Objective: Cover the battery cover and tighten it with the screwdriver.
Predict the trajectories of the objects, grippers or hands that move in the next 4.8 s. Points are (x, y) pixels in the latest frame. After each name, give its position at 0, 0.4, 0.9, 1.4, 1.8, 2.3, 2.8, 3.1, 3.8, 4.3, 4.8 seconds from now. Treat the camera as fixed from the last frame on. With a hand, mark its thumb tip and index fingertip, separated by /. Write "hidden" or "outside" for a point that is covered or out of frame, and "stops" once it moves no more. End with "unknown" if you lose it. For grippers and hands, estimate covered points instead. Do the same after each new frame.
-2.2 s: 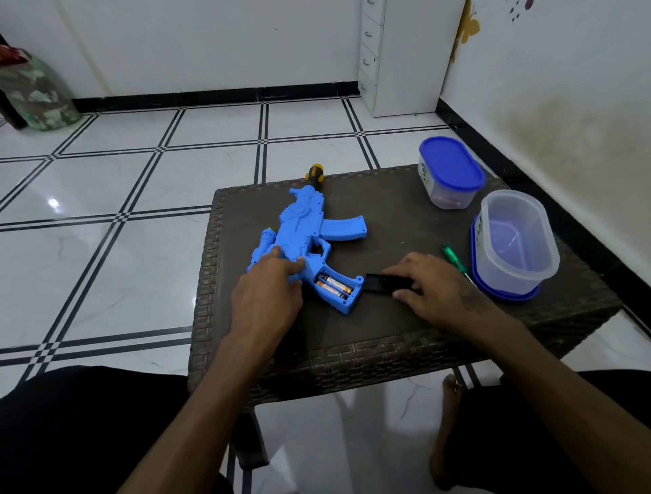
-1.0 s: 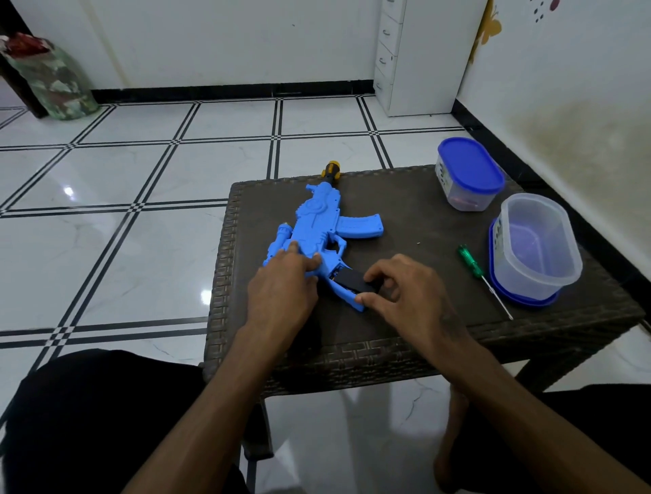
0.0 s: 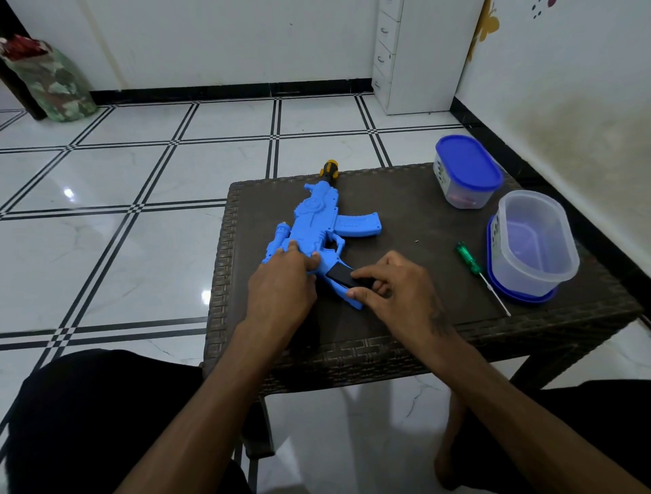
right hand: (346, 291)/(350, 269) (370, 291)/(351, 273) (374, 299)/(357, 280) (370, 293)/(354, 276) (374, 297)/(354, 284) (387, 300)/(359, 271) (375, 322)/(355, 275) (381, 301)/(356, 276) (372, 298)/(356, 285) (374, 284)/(358, 279) (375, 288)/(359, 277)

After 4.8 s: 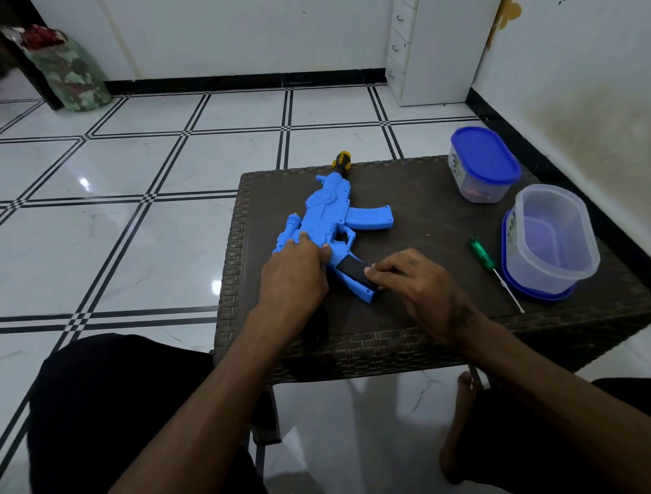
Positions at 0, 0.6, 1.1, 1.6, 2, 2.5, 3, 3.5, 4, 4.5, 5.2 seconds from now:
left hand: (323, 254)/(326, 246) (322, 255)/(325, 242) (324, 257)/(325, 242) (321, 260)/(327, 246) (319, 260)/(325, 251) (339, 259)/(323, 272) (386, 285)/(326, 237) (386, 278)/(325, 234) (387, 277)/(327, 237) (392, 278)/(327, 236) (364, 277)/(330, 239)
right hand: (386, 281)/(369, 270) (392, 281)/(372, 263) (385, 284)/(371, 271) (383, 279)/(358, 264) (394, 279)/(351, 266) (384, 285)/(359, 265) (433, 233)/(421, 218) (431, 235)/(422, 227) (429, 232)/(425, 232) (439, 229)/(428, 222) (428, 229)/(425, 231)

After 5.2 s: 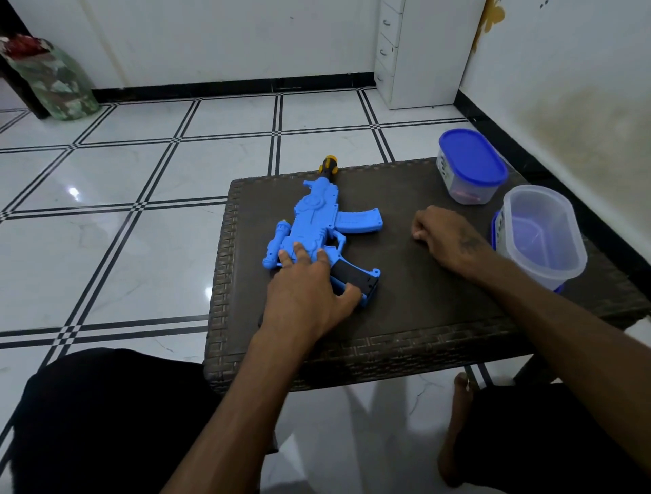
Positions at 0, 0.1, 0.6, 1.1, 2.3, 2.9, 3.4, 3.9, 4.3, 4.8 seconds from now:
tiny metal screw: (414, 235) (402, 233) (368, 280) (365, 280) (368, 285) (368, 285) (368, 285) hidden hidden hidden
green-handled screwdriver: (481, 271) (481, 271) (481, 271) (481, 271) (481, 271) (446, 255) (406, 237) (402, 238) (395, 241) (385, 235)
left hand: (355, 284)/(320, 245) (353, 285)/(321, 244) (350, 288)/(321, 246) (351, 287)/(322, 245) (350, 277)/(323, 250) (348, 261)/(323, 258) (364, 270)/(322, 232) stops
right hand: (418, 232)/(416, 235) (406, 232)/(402, 234) (373, 276)/(369, 278) (380, 288)/(367, 286) (397, 267)/(382, 257) (442, 261)/(437, 242) (398, 218)/(393, 205) (401, 218)/(407, 199) (391, 224)/(396, 202) (375, 222)/(353, 201)

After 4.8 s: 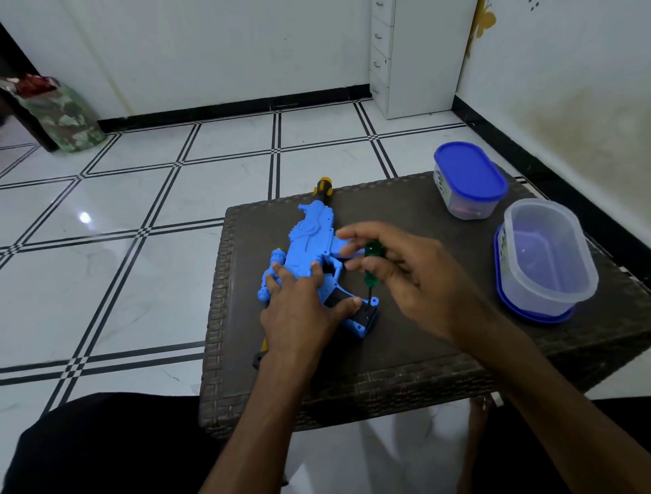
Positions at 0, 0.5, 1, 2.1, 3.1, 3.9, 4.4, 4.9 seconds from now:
right hand: (365, 255)/(341, 235) (358, 265)/(338, 248) (347, 270)/(345, 260) (365, 258)/(345, 239) (371, 260)/(341, 242) (355, 269)/(336, 241) (356, 275)/(353, 260) (354, 276)/(343, 246)

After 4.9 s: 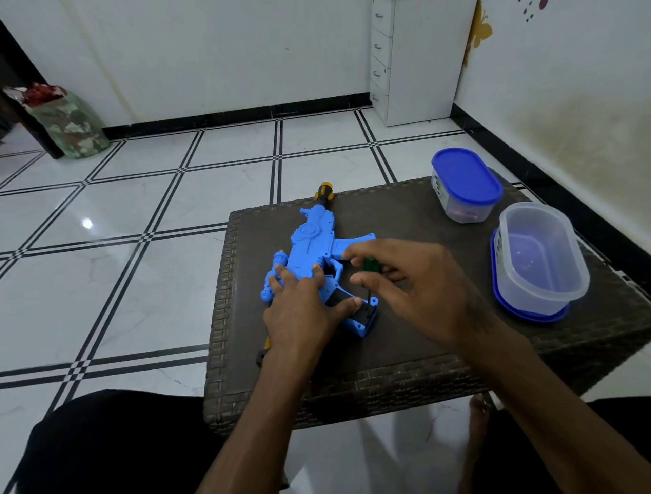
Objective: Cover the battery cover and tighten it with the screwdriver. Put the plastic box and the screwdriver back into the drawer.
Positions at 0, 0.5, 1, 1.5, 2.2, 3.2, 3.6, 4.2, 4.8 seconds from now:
blue toy gun: (309, 256) (309, 256) (309, 256) (309, 256) (315, 257) (339, 245) (337, 256) stops
green-handled screwdriver: (370, 277) (366, 283) (367, 281) (367, 283) (444, 252) (490, 285) stops
clear plastic box: (541, 259) (541, 259) (541, 259) (541, 259) (541, 259) (541, 259) (564, 262) (515, 239) (544, 264)
blue oval lid: (527, 296) (527, 296) (527, 296) (527, 296) (527, 296) (527, 296) (527, 296) (545, 275) (601, 232)
left hand: (358, 298)/(317, 260) (359, 299)/(319, 261) (359, 298)/(317, 261) (359, 299)/(317, 260) (307, 320)/(329, 269) (395, 253)/(415, 233) (534, 239)/(502, 269) (471, 235)/(462, 243) (507, 267)/(493, 268)
right hand: (354, 275)/(343, 246) (364, 270)/(345, 261) (347, 268)/(338, 253) (369, 268)/(349, 258) (440, 252)/(450, 237) (515, 245)/(510, 235) (606, 255)/(595, 238) (512, 279)/(557, 271) (585, 239)/(592, 232)

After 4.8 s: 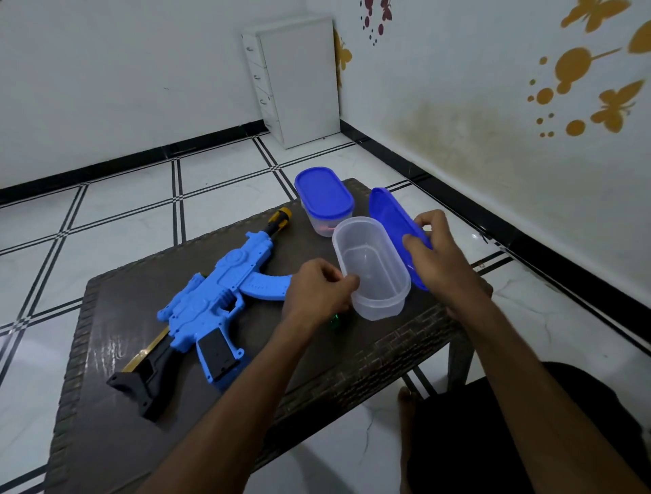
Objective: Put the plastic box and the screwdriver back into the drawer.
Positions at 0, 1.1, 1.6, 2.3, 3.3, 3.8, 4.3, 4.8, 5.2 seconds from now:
green-handled screwdriver: (335, 320) (335, 320) (335, 320) (335, 320) (335, 320) (335, 320) (304, 285) (181, 322) (165, 254)
clear plastic box: (372, 268) (365, 269) (367, 277) (372, 273) (371, 280) (371, 279) (376, 280) (254, 297) (217, 231)
blue oval lid: (399, 231) (367, 247) (363, 254) (373, 258) (369, 262) (370, 261) (375, 260) (250, 265) (220, 215)
left hand: (356, 275)/(346, 278) (338, 225)/(339, 223) (339, 232)/(339, 227) (340, 236)/(338, 234) (378, 286)/(354, 287) (337, 282)/(315, 284) (307, 284)/(316, 290) (208, 217)/(246, 248) (219, 217)/(222, 240)
right hand: (407, 235)/(411, 228) (352, 284)/(358, 245) (364, 251)/(368, 234) (364, 218)/(370, 225) (394, 280)/(406, 292) (395, 273)/(405, 286) (401, 277)/(403, 289) (302, 277)/(311, 289) (309, 177)/(331, 179)

